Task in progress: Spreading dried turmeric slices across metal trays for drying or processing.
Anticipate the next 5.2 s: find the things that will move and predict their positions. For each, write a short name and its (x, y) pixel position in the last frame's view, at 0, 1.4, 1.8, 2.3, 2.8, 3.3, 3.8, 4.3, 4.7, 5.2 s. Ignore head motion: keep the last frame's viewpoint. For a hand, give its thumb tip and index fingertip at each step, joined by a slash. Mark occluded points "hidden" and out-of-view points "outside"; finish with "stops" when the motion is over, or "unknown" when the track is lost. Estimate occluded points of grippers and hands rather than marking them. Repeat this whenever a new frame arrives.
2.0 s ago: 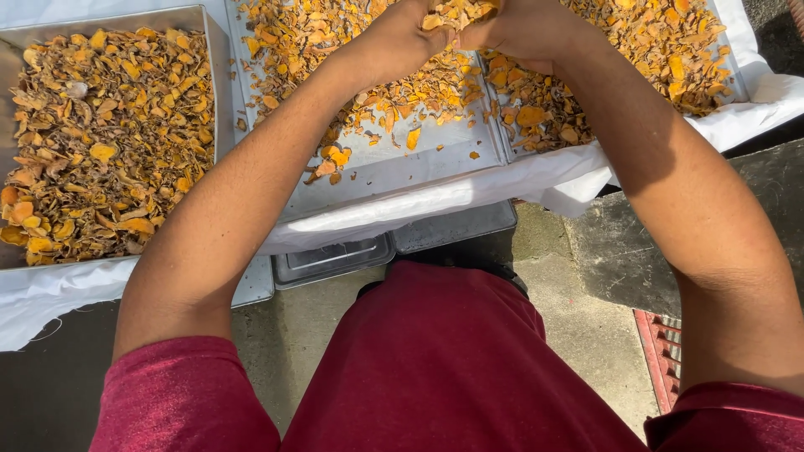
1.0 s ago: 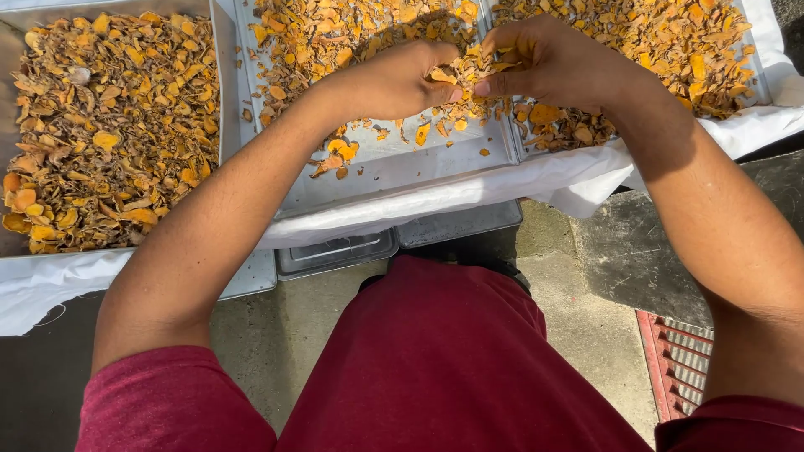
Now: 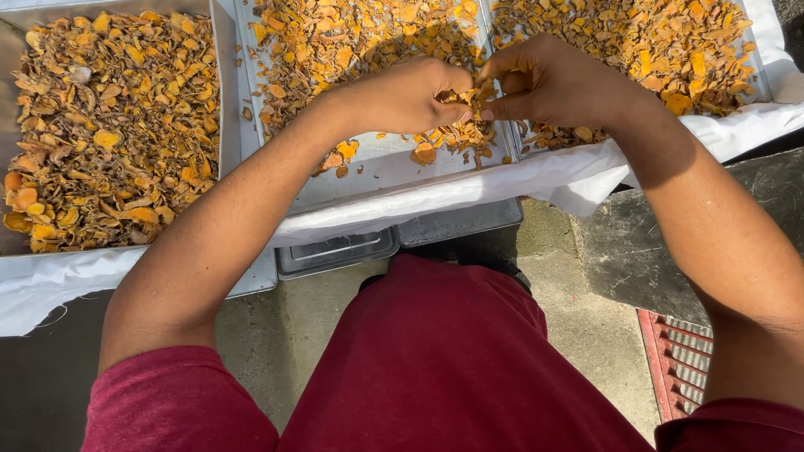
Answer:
handful of dried turmeric slices: hidden hidden hidden hidden (130, 134) (158, 90) (356, 79) (377, 91) (370, 85) (368, 83)
left hand: (471, 116)/(432, 102) (151, 200)/(46, 159) (146, 207)/(92, 192) (133, 200)/(90, 186) (122, 204)/(86, 189) (110, 202)/(89, 192) (111, 204)/(84, 198) (110, 205)/(78, 192) (115, 207)/(83, 200) (108, 206)/(78, 196)
right hand: (482, 116)/(489, 104) (174, 212)/(118, 145) (177, 176)/(131, 121) (172, 161)/(144, 130) (134, 171)/(118, 121) (149, 122)/(131, 77) (336, 106)/(333, 65) (335, 106)/(363, 76) (351, 127)/(362, 67) (352, 121)/(353, 77)

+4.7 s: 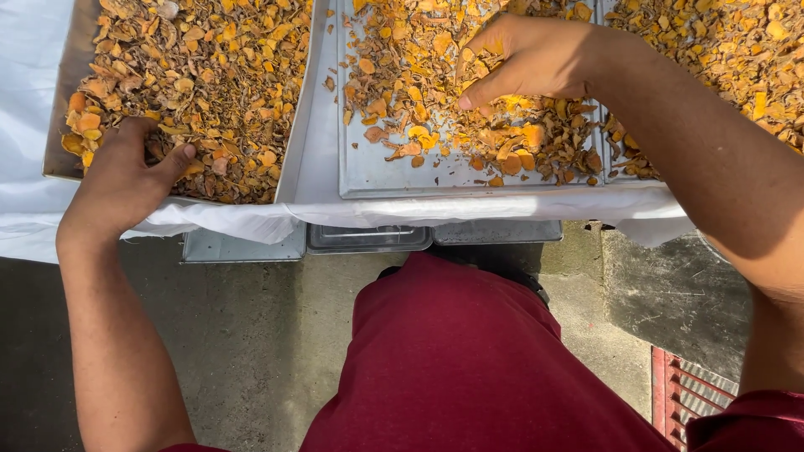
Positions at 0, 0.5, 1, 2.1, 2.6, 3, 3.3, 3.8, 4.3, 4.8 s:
handful of dried turmeric slices: (482, 65) (484, 63) (468, 112) (374, 131) hidden hidden hidden hidden hidden hidden
handful of dried turmeric slices: hidden hidden hidden hidden hidden hidden hidden (253, 40) (361, 82) (428, 109)
left hand: (191, 146)/(157, 132) (186, 143)/(153, 127) (186, 142)/(152, 126) (170, 149)/(152, 148) (159, 143)/(143, 150) (168, 139)/(153, 145) (168, 137)/(153, 144) (168, 137)/(156, 138) stops
right hand: (458, 106)/(472, 44) (461, 100)/(465, 54) (448, 150)/(450, 133) (356, 167)/(375, 154) (229, 139)/(209, 66) (251, 117)/(220, 74) (269, 102)/(251, 87) (259, 75)/(248, 48) (356, 109)/(346, 95) (421, 151)/(412, 133)

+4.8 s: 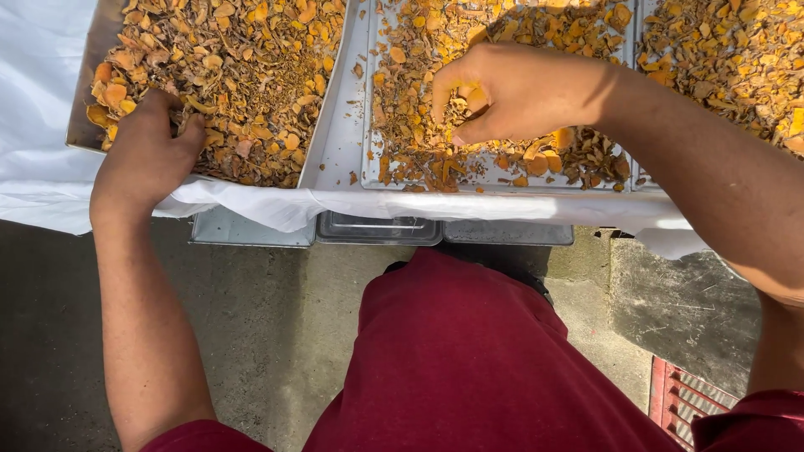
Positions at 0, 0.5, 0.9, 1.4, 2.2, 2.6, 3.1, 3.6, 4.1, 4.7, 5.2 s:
handful of dried turmeric slices: (465, 100) (492, 113) (503, 123) hidden hidden hidden hidden hidden hidden hidden hidden
left hand: (198, 117)/(178, 111) (226, 125)/(167, 96) (208, 122)/(169, 92) (207, 121)/(169, 90) (206, 121)/(167, 92) (208, 120)/(167, 92) (207, 120)/(167, 93) (207, 119)/(167, 94) (208, 121)/(176, 102) (208, 119)/(169, 94) (191, 112)/(179, 124)
right hand: (454, 144)/(446, 125) (482, 159)/(470, 130) (499, 147)/(483, 142) (410, 133)/(397, 111) (402, 120)/(384, 76) (414, 37)/(387, 19) (491, 41)/(485, 3) (448, 39)/(444, 28) outside outside (209, 74)/outside

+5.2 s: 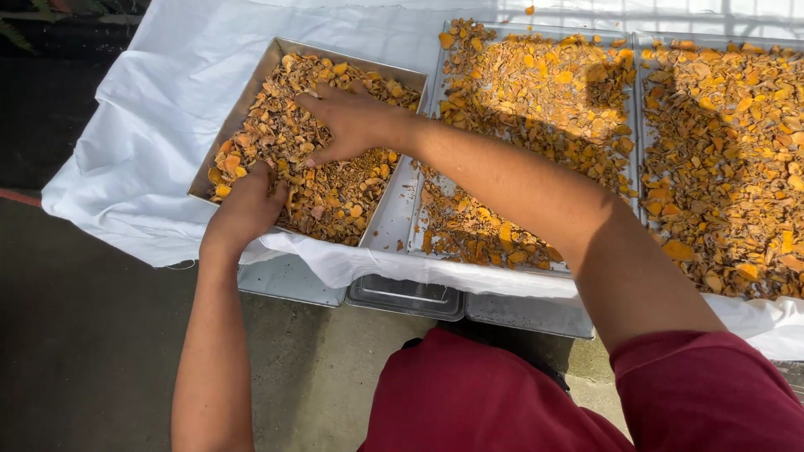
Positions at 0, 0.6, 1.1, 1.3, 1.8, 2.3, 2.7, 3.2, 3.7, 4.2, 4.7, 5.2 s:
handful of dried turmeric slices: hidden hidden (383, 102) (454, 101) (468, 126) (554, 86) (530, 82) (587, 62) hidden hidden hidden hidden
left hand: (284, 181)/(272, 189) (285, 180)/(270, 185) (285, 181)/(269, 193) (287, 181)/(270, 192) (287, 182)/(271, 184) (290, 181)/(272, 191) (290, 181)/(274, 189) (312, 186)/(282, 188) (305, 201)/(278, 179) (291, 191)/(278, 173) (293, 179)/(276, 168) (295, 182)/(277, 174)
right hand: (307, 156)/(298, 99) (327, 167)/(309, 151) (368, 133)/(367, 126) (433, 134)/(434, 128) (460, 158)/(457, 113) (534, 113)/(544, 65) (506, 108)/(526, 69) (560, 84)/(572, 73) (531, 49)/(542, 50) (435, 55)/(436, 47) (330, 196)/(321, 157) (331, 174)/(326, 170)

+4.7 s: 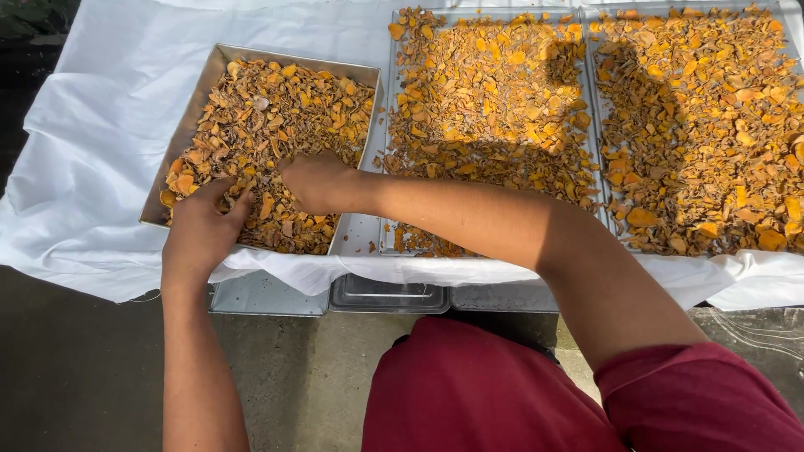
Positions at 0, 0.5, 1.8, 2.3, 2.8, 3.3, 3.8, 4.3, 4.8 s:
handful of dried turmeric slices: hidden (294, 167) (445, 10) outside hidden hidden hidden hidden hidden
handful of dried turmeric slices: hidden hidden hidden hidden hidden hidden hidden (276, 179) (389, 102)
left hand: (250, 189)/(232, 179) (254, 192)/(234, 185) (253, 198)/(242, 189) (257, 203)/(242, 194) (248, 207)/(252, 199) (230, 193)/(236, 191) (234, 195)/(235, 196) (237, 197)/(235, 196) (241, 198)/(239, 197)
right hand: (295, 201)/(281, 163) (291, 179)/(285, 176) (429, 26)/(435, 17) outside outside (299, 224)/(282, 168) (296, 236)/(301, 208) (301, 195)/(299, 201) (387, 118)/(376, 98)

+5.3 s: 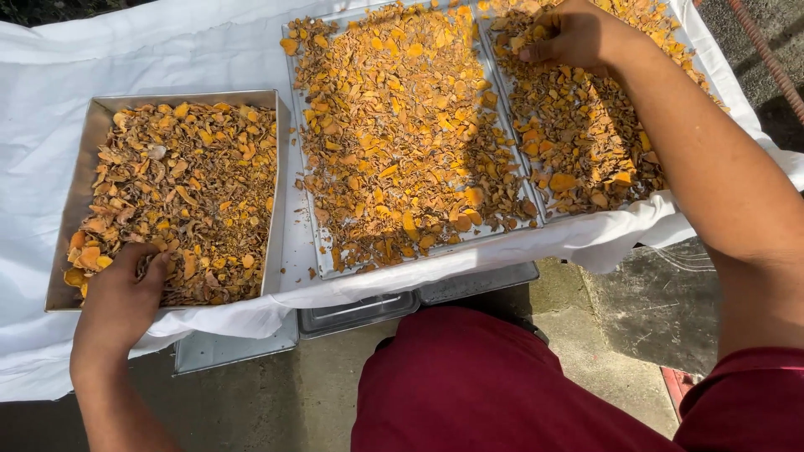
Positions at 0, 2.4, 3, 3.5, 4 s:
left hand: (162, 257)/(160, 255) (162, 274)/(138, 253) (162, 274)/(142, 271) stops

